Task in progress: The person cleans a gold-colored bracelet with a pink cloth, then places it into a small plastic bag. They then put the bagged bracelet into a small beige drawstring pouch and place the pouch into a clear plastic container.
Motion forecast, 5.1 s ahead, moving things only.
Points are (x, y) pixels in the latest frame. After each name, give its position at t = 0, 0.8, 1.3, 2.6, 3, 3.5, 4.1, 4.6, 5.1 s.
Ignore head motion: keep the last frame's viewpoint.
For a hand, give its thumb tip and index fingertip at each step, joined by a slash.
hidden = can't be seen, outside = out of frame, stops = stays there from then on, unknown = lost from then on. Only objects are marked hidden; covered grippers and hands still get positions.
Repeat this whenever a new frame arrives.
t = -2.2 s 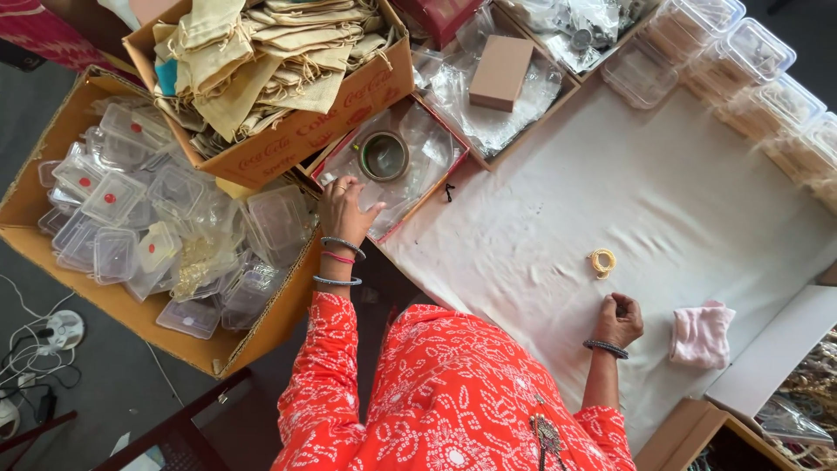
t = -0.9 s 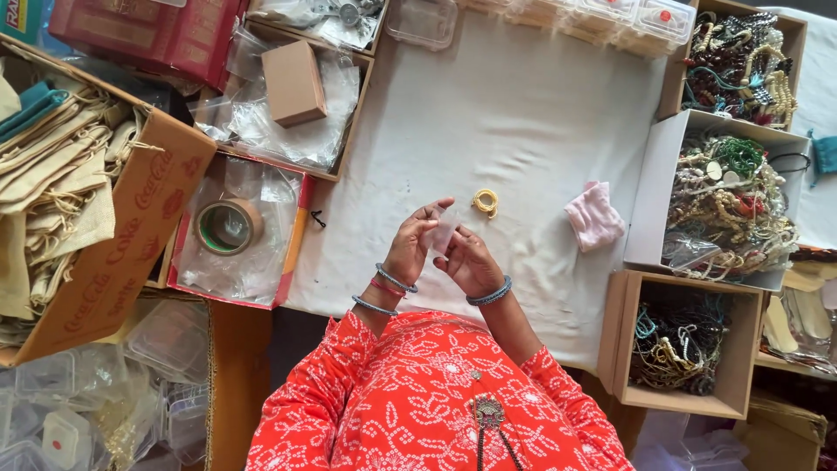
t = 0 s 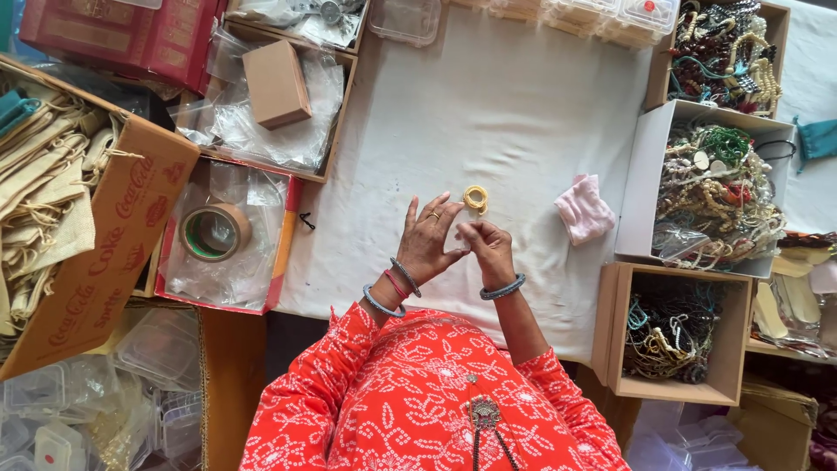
small clear plastic bag: (460, 235) (457, 238) (465, 221) (456, 233) (455, 233) (459, 224) (449, 200) (438, 204) (439, 206)
left hand: (467, 253)/(462, 205) (467, 256)/(461, 210) (459, 227)/(451, 223) (467, 249)/(466, 211) (464, 250)/(460, 218) (467, 247)/(467, 206) (462, 216)/(452, 180) (451, 219)/(438, 183) (452, 221)/(440, 186)
right hand: (465, 228)/(459, 227) (464, 233)/(459, 232) (470, 225)/(467, 224) (469, 237)/(458, 226) (461, 231)/(468, 229) (459, 221)/(470, 217) (503, 192)/(503, 186) (480, 197)/(489, 202) (480, 193)/(484, 189)

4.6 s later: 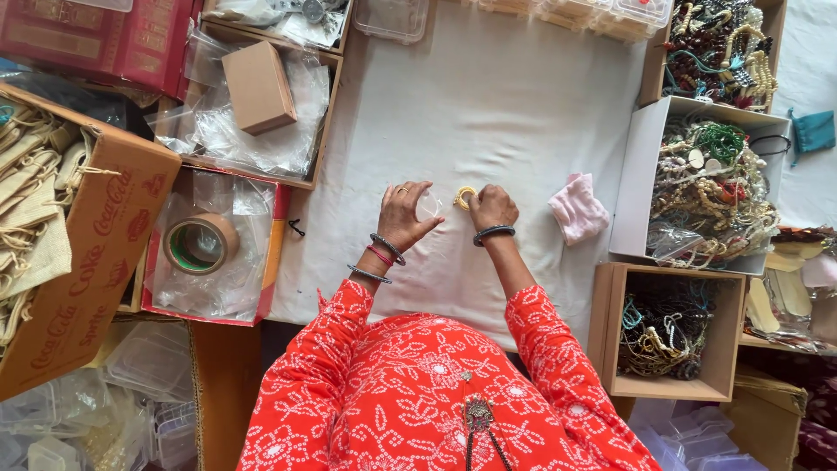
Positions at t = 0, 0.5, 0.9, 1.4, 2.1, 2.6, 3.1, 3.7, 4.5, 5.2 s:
gold-colored bracelet: (464, 198) (459, 197) (484, 199) (493, 200) (474, 224) (469, 228) (474, 214) (470, 222) (469, 219) (472, 215)
small clear plastic bag: (429, 205) (430, 208) (434, 208) (457, 209) (469, 214) (468, 218) (473, 212) (469, 219) (470, 216) (474, 214)
left hand: (443, 221)/(429, 184) (444, 223)/(431, 188) (448, 224)/(437, 187) (473, 228)/(462, 186) (475, 236)/(470, 193) stops
right hand: (472, 195)/(482, 200) (473, 191)/(476, 187) (496, 198)/(494, 193) (502, 199)/(500, 191) (485, 221)/(481, 210) (472, 222)/(471, 215) (486, 211)/(485, 196) (480, 219)/(478, 208) (485, 210)/(487, 201) (494, 211)/(497, 202)

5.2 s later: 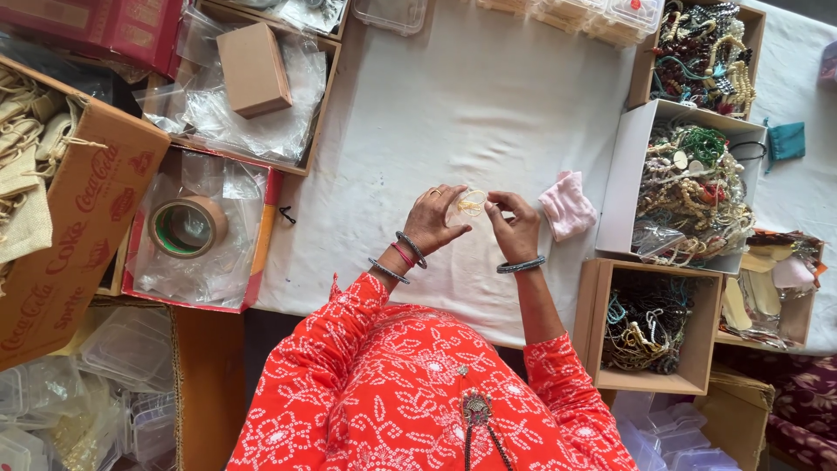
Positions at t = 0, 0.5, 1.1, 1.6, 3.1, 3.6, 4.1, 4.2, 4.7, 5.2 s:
gold-colored bracelet: (468, 203) (469, 205) (461, 210) hidden (459, 197) (459, 206) (464, 193) (459, 183) stops
small clear plastic bag: (467, 205) (466, 207) (463, 210) (466, 215) (466, 197) (465, 205) (471, 194) (464, 184) stops
left hand: (470, 230)/(466, 187) (470, 231)/(468, 188) (470, 232)/(470, 187) (469, 228)/(469, 183) (442, 187)/(458, 184) (447, 192)/(457, 196) (402, 194)/(412, 196) (395, 202)/(404, 202) (361, 228)/(368, 226) (299, 258)/(308, 266)
right hand: (487, 203)/(489, 194) (482, 210)/(484, 196) (472, 210)/(470, 202) (461, 218)/(457, 214) (479, 204)/(473, 200) (481, 201)/(485, 187) (487, 192)/(488, 186) (495, 193)/(499, 184) (472, 204)/(491, 178) (480, 203)/(487, 193)

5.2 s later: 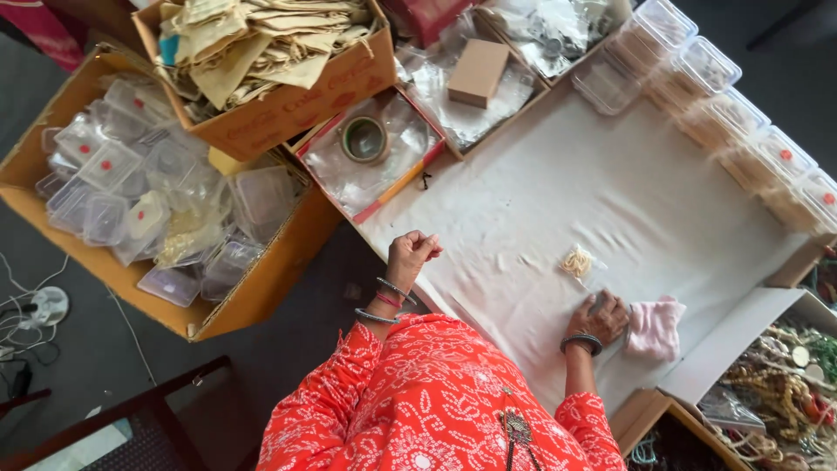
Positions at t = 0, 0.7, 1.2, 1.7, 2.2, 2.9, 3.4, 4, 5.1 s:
small beige drawstring pouch: hidden hidden hidden hidden hidden hidden hidden (261, 50) (403, 66)
left hand: (435, 237)/(436, 248) (283, 143)/(282, 143) (325, 30)/(335, 17) (340, 46)/(332, 35) outside outside (330, 13)/(316, 1) (271, 8)/(269, 10) (376, 45)/(384, 58)
right hand: (593, 296)/(604, 292) (609, 302)/(619, 299) (589, 308)/(601, 305) (588, 310)/(599, 306) (593, 315)/(602, 311) (593, 314)/(603, 313) (591, 315)/(600, 314) (597, 323)/(606, 318) (580, 302)/(591, 298)

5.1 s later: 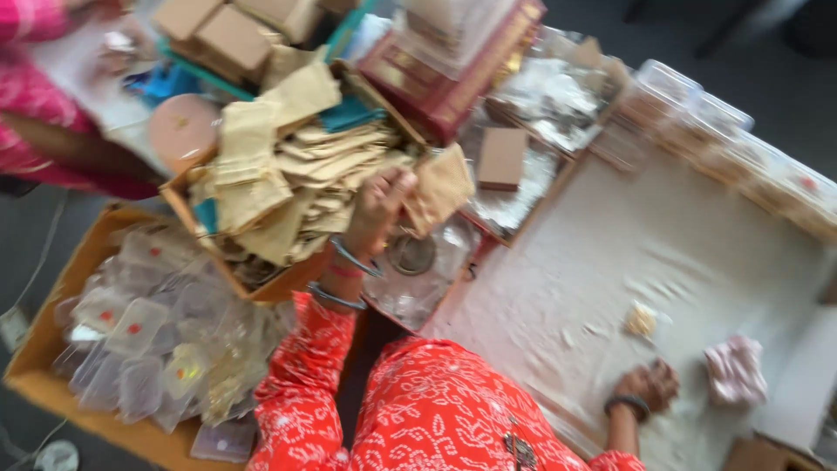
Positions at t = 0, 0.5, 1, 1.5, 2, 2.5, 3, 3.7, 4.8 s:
small clear plastic bag: (645, 322) (645, 322) (645, 322) (645, 322) (645, 322) (645, 322) (645, 322) (645, 322) (629, 329)
small beige drawstring pouch: (438, 188) (599, 293) (606, 316) (599, 326) (598, 331) (598, 342) (601, 348) (601, 344) (588, 329)
left hand: (412, 176)/(419, 185) (587, 280)/(587, 291) (610, 324)/(598, 321) (586, 329)/(574, 321) (588, 333)/(582, 330) (596, 336)/(592, 334) (596, 341)/(590, 337) (599, 339)/(594, 335) (585, 318)/(576, 324)
right hand: (647, 367)/(657, 360) (585, 318)/(607, 306) (612, 331)/(611, 331) (614, 336)/(611, 335) (616, 349)/(619, 344) (620, 348)/(626, 341) (618, 340)/(617, 329) (606, 352)/(615, 342) (632, 330)/(653, 337)

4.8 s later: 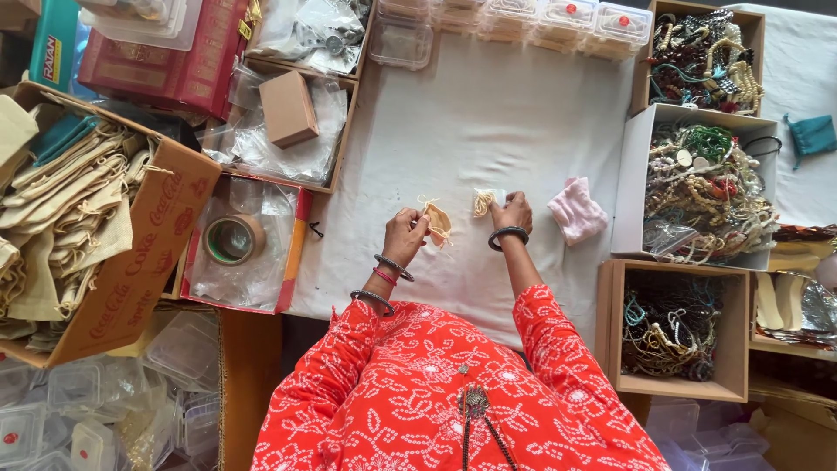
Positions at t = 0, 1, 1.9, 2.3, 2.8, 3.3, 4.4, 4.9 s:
gold-colored bracelet: (483, 201) (491, 206) (492, 215) (496, 218) hidden hidden hidden hidden
small clear plastic bag: (488, 203) (492, 207) (495, 217) (497, 222) (458, 224) hidden hidden hidden
small beige drawstring pouch: (437, 222) (436, 223) (438, 223) (440, 223) (448, 222) (453, 223) (454, 223) (452, 244)
left hand: (429, 215)/(427, 223) (428, 216)/(425, 226) (430, 216)/(426, 223) (432, 217)/(427, 222) (440, 213)/(435, 218) (450, 218)/(446, 217) (432, 204)/(431, 195) (461, 228)/(466, 222)
right hand: (489, 203)/(509, 199) (495, 207)/(499, 208) (494, 218)/(509, 211) (498, 221)/(507, 225) (461, 228)/(468, 225) (460, 220)/(467, 217) (471, 233)/(463, 221) (466, 245)/(453, 236)

